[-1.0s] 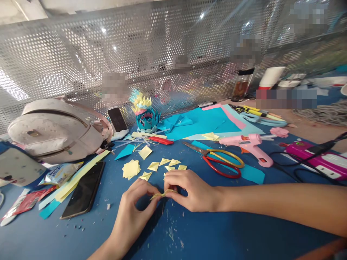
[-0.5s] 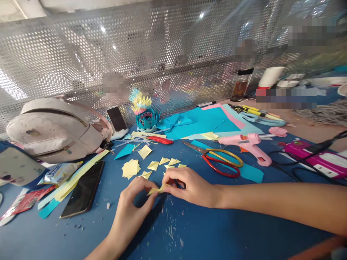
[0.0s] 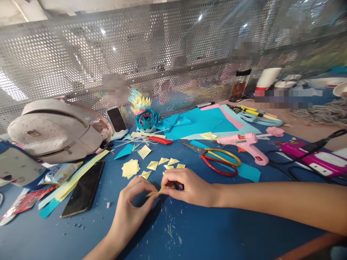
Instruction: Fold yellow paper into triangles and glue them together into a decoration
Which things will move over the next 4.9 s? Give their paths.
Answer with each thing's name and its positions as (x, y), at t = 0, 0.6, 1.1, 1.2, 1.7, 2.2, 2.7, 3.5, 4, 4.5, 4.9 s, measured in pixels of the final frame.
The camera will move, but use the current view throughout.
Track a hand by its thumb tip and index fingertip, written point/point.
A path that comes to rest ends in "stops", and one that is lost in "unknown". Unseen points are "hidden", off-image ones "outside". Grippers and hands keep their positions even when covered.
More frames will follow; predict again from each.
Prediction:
chain of folded yellow paper triangles: (158, 191) (164, 192) (165, 193) (165, 194) (167, 197) (167, 198) (168, 198) (167, 198) (168, 200) (168, 198) (167, 196)
left hand: (159, 191)/(158, 197) (158, 192)/(156, 200) (160, 193)/(157, 201) (160, 194)/(157, 201) (160, 195)/(158, 203) (164, 197)/(161, 205) (161, 196)/(159, 204) (163, 196)/(160, 205) (165, 199)/(162, 208) (163, 197)/(161, 206) (162, 196)/(160, 205)
right hand: (164, 192)/(166, 193) (162, 197)/(164, 196) (163, 197)/(165, 196) (163, 198)/(163, 197) (163, 203)/(170, 203) (165, 201)/(168, 203) (162, 206)/(168, 201) (162, 204)/(173, 205) (164, 206)/(172, 206) (163, 205)/(172, 204) (162, 203)/(168, 203)

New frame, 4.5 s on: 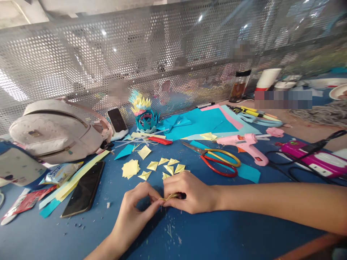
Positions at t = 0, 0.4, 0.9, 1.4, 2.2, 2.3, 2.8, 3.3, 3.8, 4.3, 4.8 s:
left hand: (163, 197)/(161, 206) (162, 196)/(159, 205) (159, 195)/(157, 203) (157, 193)/(155, 201) (157, 190)/(155, 199) (158, 191)/(157, 200) (161, 193)/(159, 201) (162, 189)/(161, 198) (163, 191)/(162, 200) (162, 190)/(160, 199) (160, 188)/(159, 197)
right hand: (163, 205)/(171, 204) (161, 204)/(168, 203) (162, 201)/(170, 202) (163, 197)/(174, 198) (165, 197)/(176, 202) (166, 198)/(177, 205) (168, 200)/(180, 208) (167, 199)/(181, 207) (167, 202)/(179, 213) (163, 199)/(175, 211) (167, 195)/(178, 206)

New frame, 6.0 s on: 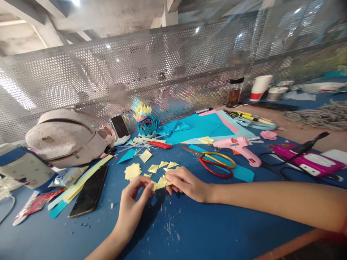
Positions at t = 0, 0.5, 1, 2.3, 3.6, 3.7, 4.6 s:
pink hot glue gun: (240, 145) (240, 145) (240, 145) (240, 145) (240, 145) (240, 145) (196, 171)
right hand: (165, 176)/(172, 195) (163, 181)/(169, 196) (163, 183)/(164, 182) (162, 189)/(165, 187) (251, 156)/(258, 150) (246, 153)/(248, 147) (196, 185)/(194, 181)

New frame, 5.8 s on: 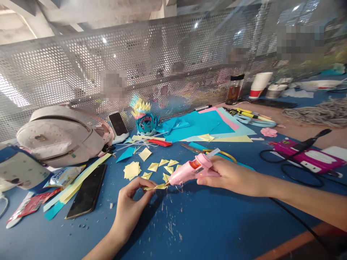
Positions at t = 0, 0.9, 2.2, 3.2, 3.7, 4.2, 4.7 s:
pink hot glue gun: (195, 170) (195, 168) (198, 173) (222, 132) (239, 139) (245, 143) (245, 143)
right hand: (197, 182)/(186, 179) (196, 181)/(189, 180) (200, 186)/(187, 185) (216, 141)/(229, 144) (229, 143)/(243, 149) (252, 148)/(262, 146) (185, 180)/(184, 173)

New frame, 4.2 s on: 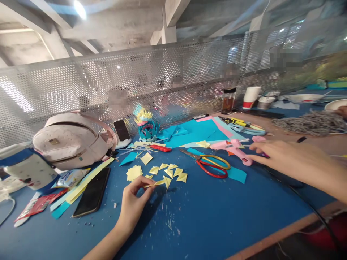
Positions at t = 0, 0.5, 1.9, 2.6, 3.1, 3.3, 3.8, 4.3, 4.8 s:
chain of folded yellow paper triangles: (156, 183) (155, 184) (161, 188) (160, 188) (160, 189) (159, 189) (158, 189) (158, 190) (161, 195)
folded yellow paper triangle: (182, 177) (182, 176) (172, 189) (170, 190) (169, 192) (169, 193) (170, 194) stops
left hand: (155, 184)/(154, 187) (155, 184)/(154, 186) (164, 186)/(161, 195) (163, 185)/(159, 195) (167, 189)/(158, 195) (167, 187)/(155, 197) (168, 188)/(156, 197) (167, 188)/(157, 199) (167, 192)/(162, 199)
right hand: (241, 153)/(250, 152) (183, 182)/(182, 175) (172, 190)/(176, 189) (171, 190)/(175, 191) (170, 192)/(174, 192) (170, 194)/(174, 194) (166, 196)/(173, 194) (165, 196)/(167, 194) (166, 199)/(173, 198)

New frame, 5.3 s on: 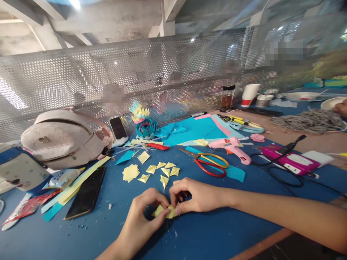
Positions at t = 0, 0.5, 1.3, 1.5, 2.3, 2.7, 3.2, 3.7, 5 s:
chain of folded yellow paper triangles: (164, 212) (164, 209) (169, 211) (171, 210) (170, 208) stops
folded yellow paper triangle: (175, 213) (173, 209) (178, 208) (178, 209) (182, 206) (180, 204) (179, 207) (179, 207) (179, 203)
left hand: (168, 207)/(169, 210) (170, 208)/(168, 208) (163, 210)/(172, 208) (169, 223)/(177, 214) (173, 223)/(179, 216) (176, 213)/(175, 213) (174, 204)/(172, 213) (173, 205)/(173, 212) (182, 226)/(179, 215)
right hand: (171, 220)/(176, 213) (173, 212)/(177, 209) (178, 207)/(177, 206) (179, 208)/(178, 208) (179, 201)/(179, 202) (182, 208)/(181, 202) (183, 203)/(182, 205) (183, 203)/(184, 207) (184, 215)/(184, 211)

